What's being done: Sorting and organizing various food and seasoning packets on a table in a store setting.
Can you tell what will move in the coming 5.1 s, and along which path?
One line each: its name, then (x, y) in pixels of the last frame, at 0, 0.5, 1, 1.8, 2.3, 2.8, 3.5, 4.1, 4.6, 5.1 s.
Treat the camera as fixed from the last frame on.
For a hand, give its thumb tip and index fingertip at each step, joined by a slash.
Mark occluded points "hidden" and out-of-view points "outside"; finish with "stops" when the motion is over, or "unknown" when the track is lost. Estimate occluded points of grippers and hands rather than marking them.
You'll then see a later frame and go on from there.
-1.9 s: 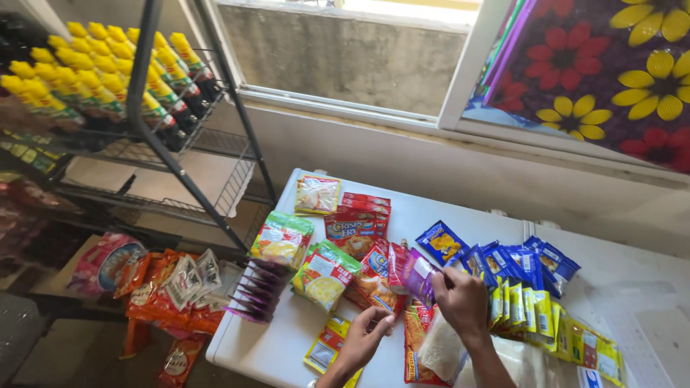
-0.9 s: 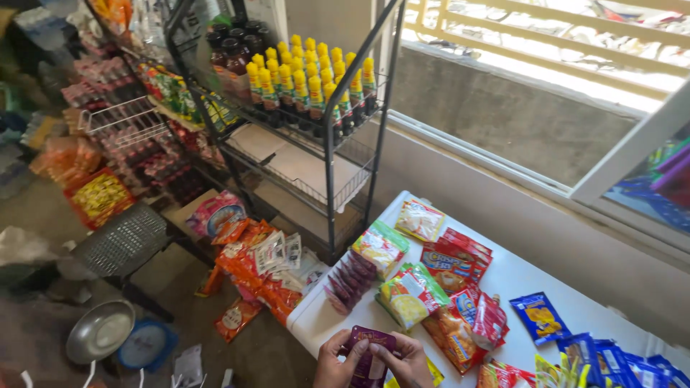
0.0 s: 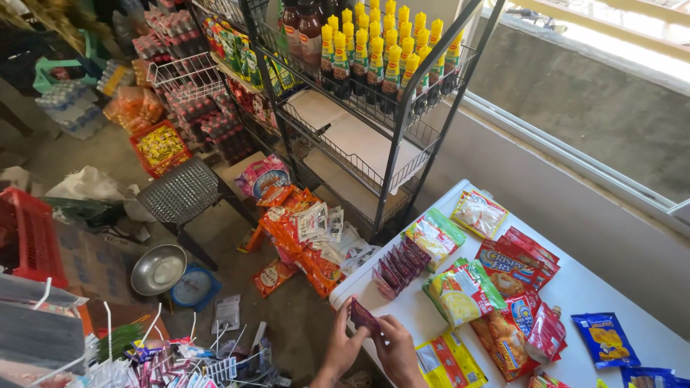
purple sachet: (365, 319) (370, 318) (371, 305) (372, 292) (371, 290) (371, 288) (379, 287) stops
left hand: (363, 323)/(353, 297) (368, 331)/(361, 294) (369, 309)/(359, 285) (367, 299)/(359, 278) (367, 299)/(359, 276) (365, 298)/(359, 274) (342, 252)/(343, 242) (508, 359)/(516, 356) (480, 351)/(485, 349) (458, 361)/(462, 357)
right hand: (372, 331)/(368, 322) (377, 328)/(377, 318) (377, 315)/(377, 310) (377, 306)/(381, 309) (377, 305)/(381, 310) (377, 304)/(382, 307) (415, 314)/(416, 312) (523, 324)/(544, 323) (523, 333)/(549, 328) (520, 330)/(549, 329)

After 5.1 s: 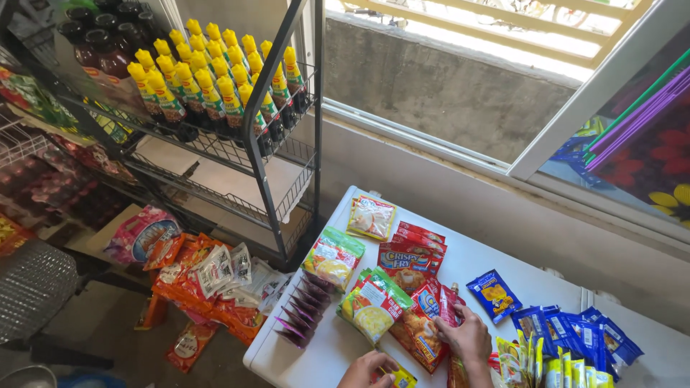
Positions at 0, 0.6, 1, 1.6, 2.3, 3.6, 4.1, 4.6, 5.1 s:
stack of green soup mix packets: (374, 305) (372, 305) (371, 304) (370, 304) (376, 302) (396, 255) (406, 236) stops
stack of red Crispy Fry packets: (411, 257) (411, 257) (411, 257) (411, 257) (420, 256) (458, 267) (460, 264) stops
red Crispy Fry packet: (423, 325) (423, 325) (423, 325) (423, 325) (423, 325) (423, 325) (423, 325) (423, 325) (437, 318)
dark red spouted pouch: (451, 308) (460, 314) (461, 314) (473, 330) stops
left hand: (390, 377)/(393, 369) (362, 327)/(356, 331) (364, 322)/(361, 328) (359, 322)/(359, 325) (366, 322)/(363, 321) (390, 273)/(384, 273) (397, 253)/(391, 252) (396, 280)/(398, 280) (424, 295)/(414, 288)
right hand: (434, 320)/(456, 306) (442, 324)/(464, 309) (442, 324)/(465, 311) (418, 323)/(441, 288) (406, 285)/(422, 243) (443, 284)/(468, 250) (444, 284)/(468, 251) (451, 285)/(472, 249) (440, 331)/(451, 307)

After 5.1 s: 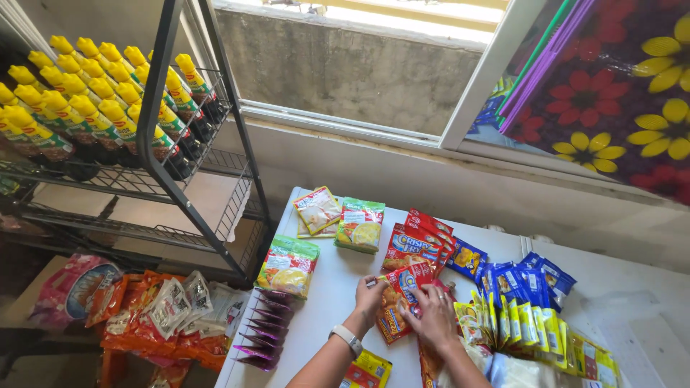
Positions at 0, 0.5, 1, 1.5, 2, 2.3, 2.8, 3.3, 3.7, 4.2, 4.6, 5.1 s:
red Crispy Fry packet: (401, 301) (393, 292) (356, 310) (341, 303) stops
red Crispy Fry packet: hidden (397, 300) (397, 300) (397, 300) (397, 300) (394, 300) (384, 324) (387, 316) (385, 316) (380, 319) (375, 329) (363, 330)
left hand: (386, 282)/(376, 277) (395, 297)/(394, 294) (325, 318)/(320, 309) (353, 346)/(348, 313) (357, 344)/(345, 310) (357, 340)/(345, 305) (379, 309)/(381, 316) (378, 316)/(380, 312) (380, 326)/(379, 320) (371, 322)/(372, 324) (367, 328)/(368, 329) (359, 340)/(357, 332)
right hand: (404, 314)/(411, 289) (416, 320)/(419, 301) (369, 327)/(371, 313) (366, 317)/(370, 302) (381, 321)/(390, 307) (393, 318)/(395, 314) (395, 340)/(396, 331) (406, 334)/(401, 323) (402, 326)/(398, 321) (393, 338)/(392, 331) (398, 328)/(389, 336) (379, 343)/(375, 334)

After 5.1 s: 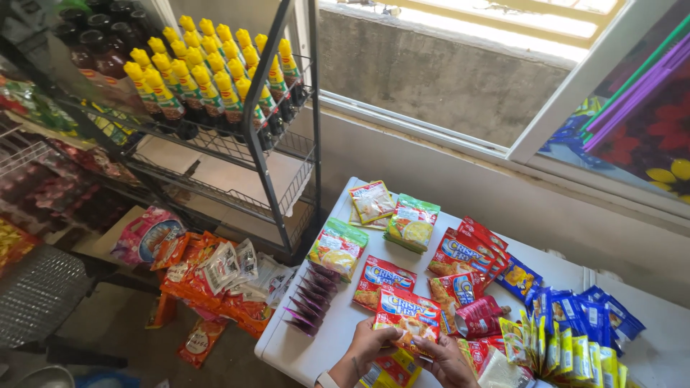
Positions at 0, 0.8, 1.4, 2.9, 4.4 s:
red Crispy Fry packet: (406, 320) (381, 329) (341, 322) (293, 316) (381, 290)
left hand: (399, 331)/(398, 324) (377, 359)/(371, 340) (329, 335)/(336, 335) (266, 325)/(281, 312) (351, 309)/(343, 290)
right hand: (418, 339)/(414, 331) (390, 356)/(386, 337) (359, 326)/(352, 326) (307, 313)/(302, 311) (412, 299)/(406, 285)

